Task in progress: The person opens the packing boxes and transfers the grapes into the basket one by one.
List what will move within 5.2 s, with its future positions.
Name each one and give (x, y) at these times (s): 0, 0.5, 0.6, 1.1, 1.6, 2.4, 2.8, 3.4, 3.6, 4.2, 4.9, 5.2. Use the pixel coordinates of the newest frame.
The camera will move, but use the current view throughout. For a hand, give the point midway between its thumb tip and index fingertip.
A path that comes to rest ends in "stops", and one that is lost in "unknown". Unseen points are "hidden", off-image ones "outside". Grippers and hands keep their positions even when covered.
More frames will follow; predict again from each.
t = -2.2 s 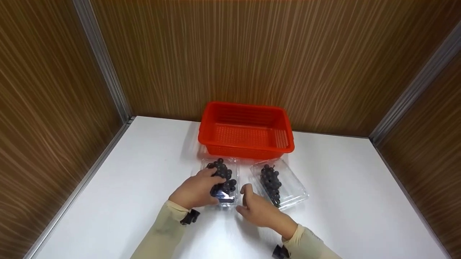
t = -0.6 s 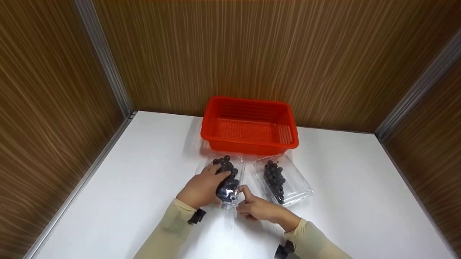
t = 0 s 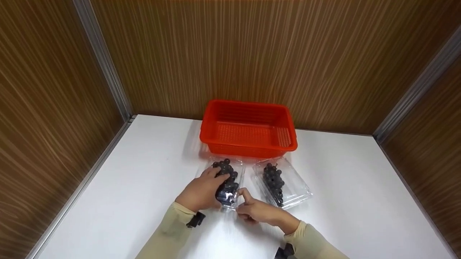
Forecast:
left hand: (228, 188) (232, 190) (233, 189) (239, 191) stops

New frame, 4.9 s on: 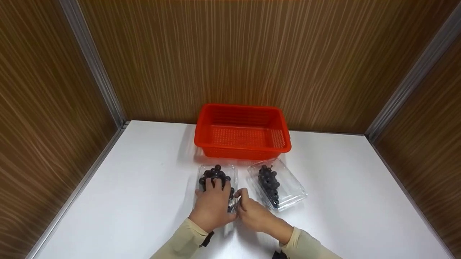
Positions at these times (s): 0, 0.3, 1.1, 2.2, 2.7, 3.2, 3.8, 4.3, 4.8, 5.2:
right hand: (240, 199) (242, 202) (242, 206) stops

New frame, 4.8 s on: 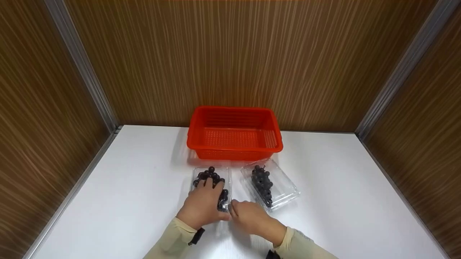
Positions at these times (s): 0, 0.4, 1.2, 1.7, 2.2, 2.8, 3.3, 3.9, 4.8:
clear plastic clamshell box: (211, 191) (212, 192) (212, 192) (212, 189) (202, 189) (195, 190) stops
left hand: (231, 198) (232, 199) (227, 188) (217, 178) (184, 165) (164, 182) (165, 185) (174, 200) (179, 179)
right hand: (237, 208) (237, 209) (237, 207) (238, 206) (239, 205) (240, 205) (239, 205) (239, 206) (235, 190)

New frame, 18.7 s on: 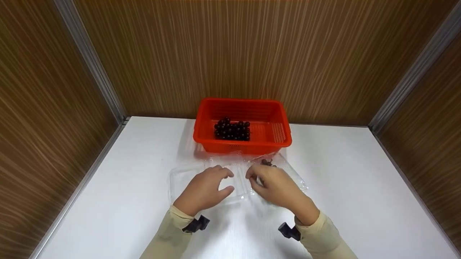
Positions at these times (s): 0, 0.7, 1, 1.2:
left hand: (237, 181) (240, 189) (241, 192) (242, 193)
right hand: (254, 178) (262, 196) (266, 189) (270, 188)

